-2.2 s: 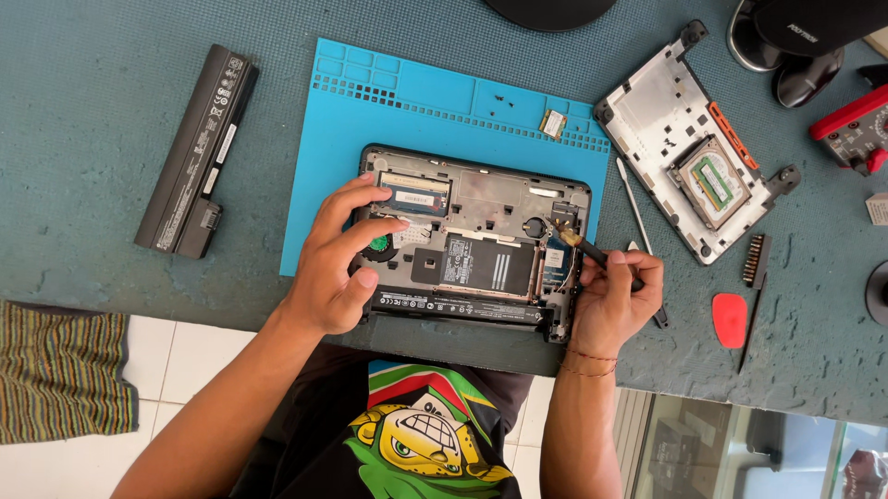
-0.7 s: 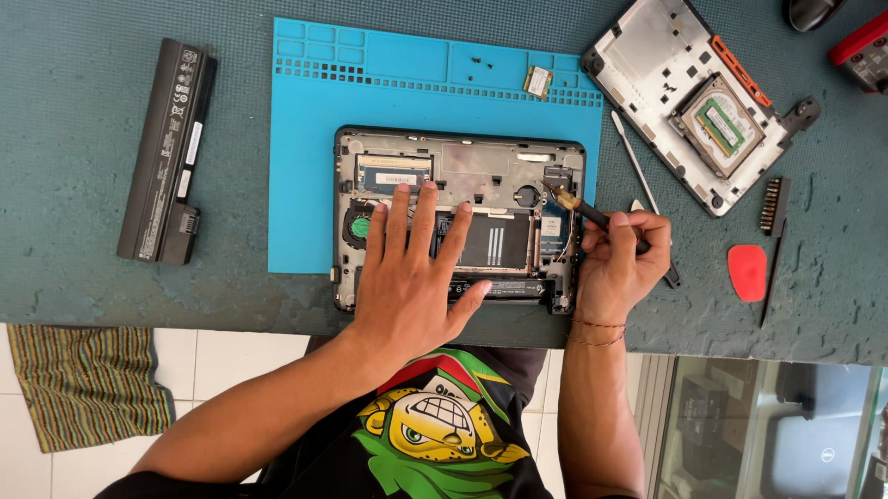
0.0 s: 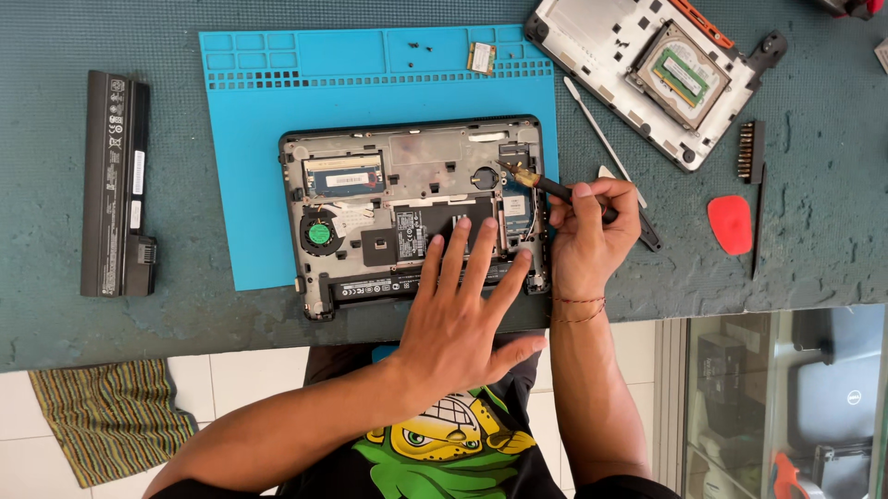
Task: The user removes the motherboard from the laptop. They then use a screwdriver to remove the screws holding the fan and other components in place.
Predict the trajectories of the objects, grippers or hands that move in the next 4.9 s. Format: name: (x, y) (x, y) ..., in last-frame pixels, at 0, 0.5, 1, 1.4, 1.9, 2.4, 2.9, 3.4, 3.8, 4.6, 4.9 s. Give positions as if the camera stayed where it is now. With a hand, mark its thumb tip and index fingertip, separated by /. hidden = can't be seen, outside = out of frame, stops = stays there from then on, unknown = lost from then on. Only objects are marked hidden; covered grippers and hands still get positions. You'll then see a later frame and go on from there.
black and red screwdriver with brass collar: (558, 190) (560, 191) (563, 190) (566, 189) (565, 185) (569, 184) (569, 185) (573, 189) (607, 244) (571, 246) (598, 244)
left hand: (549, 344)/(528, 253) (547, 322)/(533, 248) (458, 343)/(440, 249) (212, 357)/(269, 276) (248, 364)/(299, 293) (262, 347)/(301, 298) (245, 350)/(286, 289) (419, 306)/(408, 283) (533, 314)/(533, 280) (519, 303)/(514, 265) (522, 306)/(532, 265)
right hand: (584, 186)/(591, 190) (585, 187)/(592, 189) (592, 188)/(593, 197) (593, 192)/(596, 200) (597, 189)/(600, 197) (602, 190)/(604, 198) (602, 188)/(603, 199) (598, 189)/(607, 194) (626, 227)/(644, 240) (577, 233)/(592, 239) (608, 225)/(628, 233)

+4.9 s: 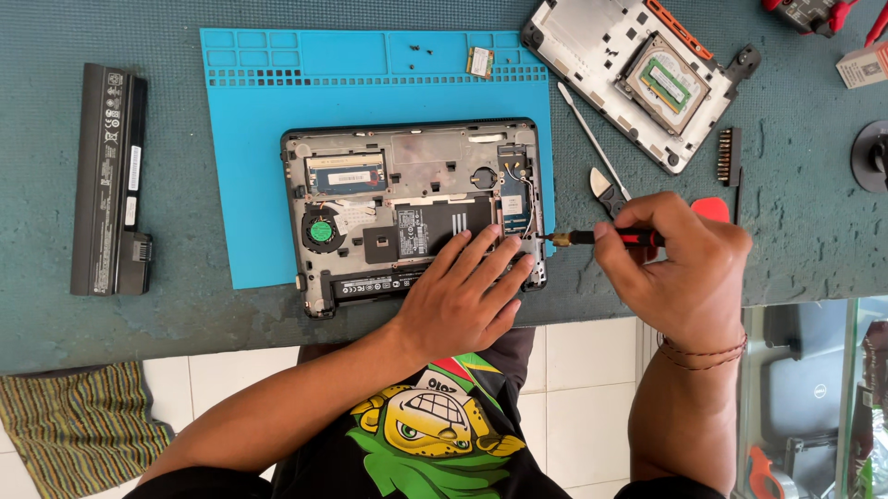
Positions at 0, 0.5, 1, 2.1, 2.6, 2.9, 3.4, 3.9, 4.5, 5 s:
black and red screwdriver with brass collar: (594, 238) (581, 236) (570, 235) (563, 234) (566, 237) (568, 238) (570, 236) (567, 233) (565, 237) (574, 233)
right hand: (604, 221)/(623, 228) (583, 222)/(604, 229) (570, 221)/(586, 224) (547, 231)/(562, 226) (583, 249)/(545, 229) (561, 231)/(569, 228) (559, 228)/(568, 220) (561, 232)/(560, 222) (571, 246)/(549, 224) (586, 245)/(570, 222)

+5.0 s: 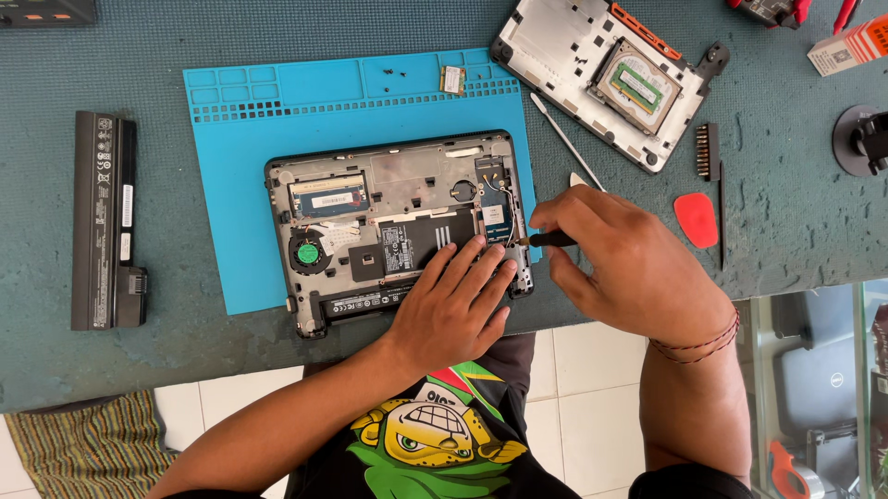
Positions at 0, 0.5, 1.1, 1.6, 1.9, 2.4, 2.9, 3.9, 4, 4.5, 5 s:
right hand: (561, 250)/(543, 228) (543, 244)/(533, 227) (556, 261)/(511, 250) (534, 260)/(523, 235) (539, 245)/(534, 230) (553, 244)/(538, 224) (552, 259)/(521, 244) (537, 256)/(523, 232) (523, 240)/(543, 223) (526, 238)/(549, 233) (537, 241)/(539, 231)

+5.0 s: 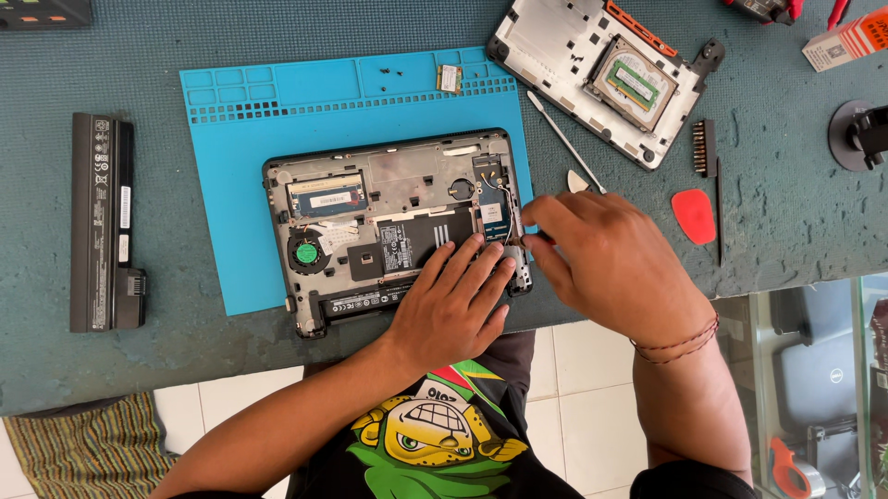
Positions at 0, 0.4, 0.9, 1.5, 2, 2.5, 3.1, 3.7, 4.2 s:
black and red screwdriver with brass collar: (541, 238) (544, 237) (543, 238) (552, 235) (569, 232) (576, 251) (539, 270) (570, 240) (564, 236)
tiny black screw: hidden hidden hidden hidden (509, 242) (498, 262) (482, 286) hidden hidden
left hand: (506, 305)/(512, 262) (505, 306)/(511, 262) (506, 306)/(511, 262) (505, 306)/(511, 262) (505, 307)/(511, 264) (490, 289)/(488, 260) (481, 287)/(478, 285) (417, 152)/(419, 152) (403, 98)/(401, 106)
right hand: (535, 238)/(538, 228) (530, 235)/(543, 226) (535, 237)/(534, 227) (548, 237)/(543, 219) (560, 231)/(563, 217) (602, 227)/(610, 226) (555, 252)/(558, 253) (596, 228)/(602, 240) (586, 221)/(588, 234)

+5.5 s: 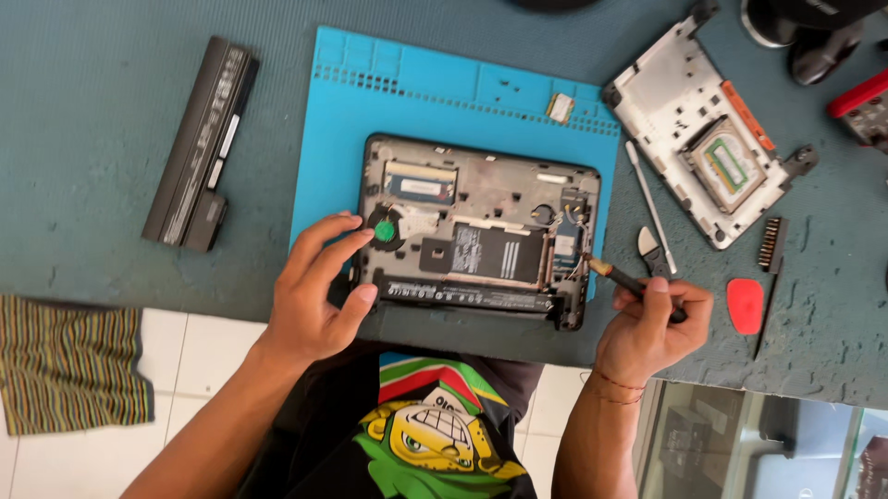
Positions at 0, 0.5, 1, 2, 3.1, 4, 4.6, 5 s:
black and red screwdriver with brass collar: (631, 286) (543, 279) (525, 263) (536, 216) (512, 213) (512, 213) (522, 203) (523, 203)
left hand: (371, 282)/(371, 234) (381, 303)/(367, 253) (366, 287)/(362, 257) (488, 281)/(479, 227) stops
right hand: (665, 281)/(666, 295) (563, 262)/(581, 277) (539, 246)/(555, 261) (525, 200)/(541, 199) (505, 220)/(500, 199) (519, 224)/(505, 207) (495, 204)/(529, 186) (498, 209)/(525, 186)

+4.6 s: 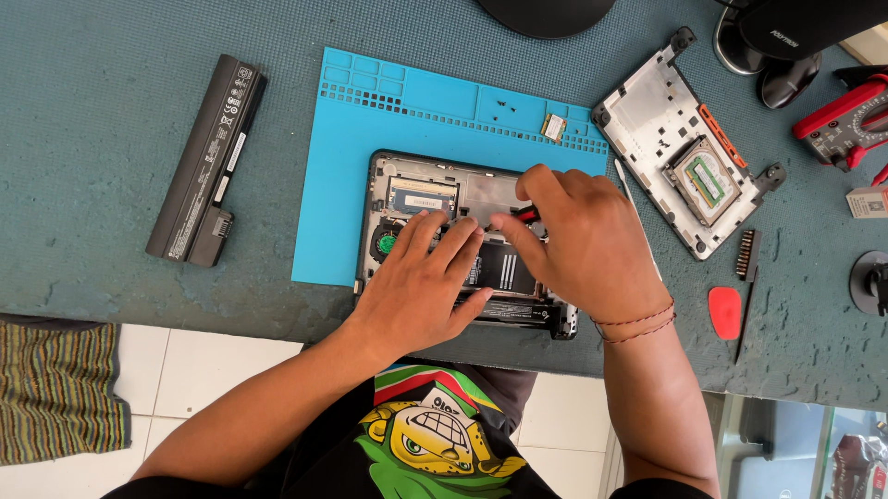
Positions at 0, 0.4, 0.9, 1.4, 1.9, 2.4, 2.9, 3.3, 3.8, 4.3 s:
right hand: (497, 217)/(529, 200) (501, 221)/(526, 200) (508, 213)/(533, 199) (509, 209)/(533, 200) (508, 217)/(526, 209) (512, 226)/(512, 217) (513, 230)/(507, 217) (521, 230)/(513, 215) (520, 230)/(521, 213) (510, 222)/(529, 207)

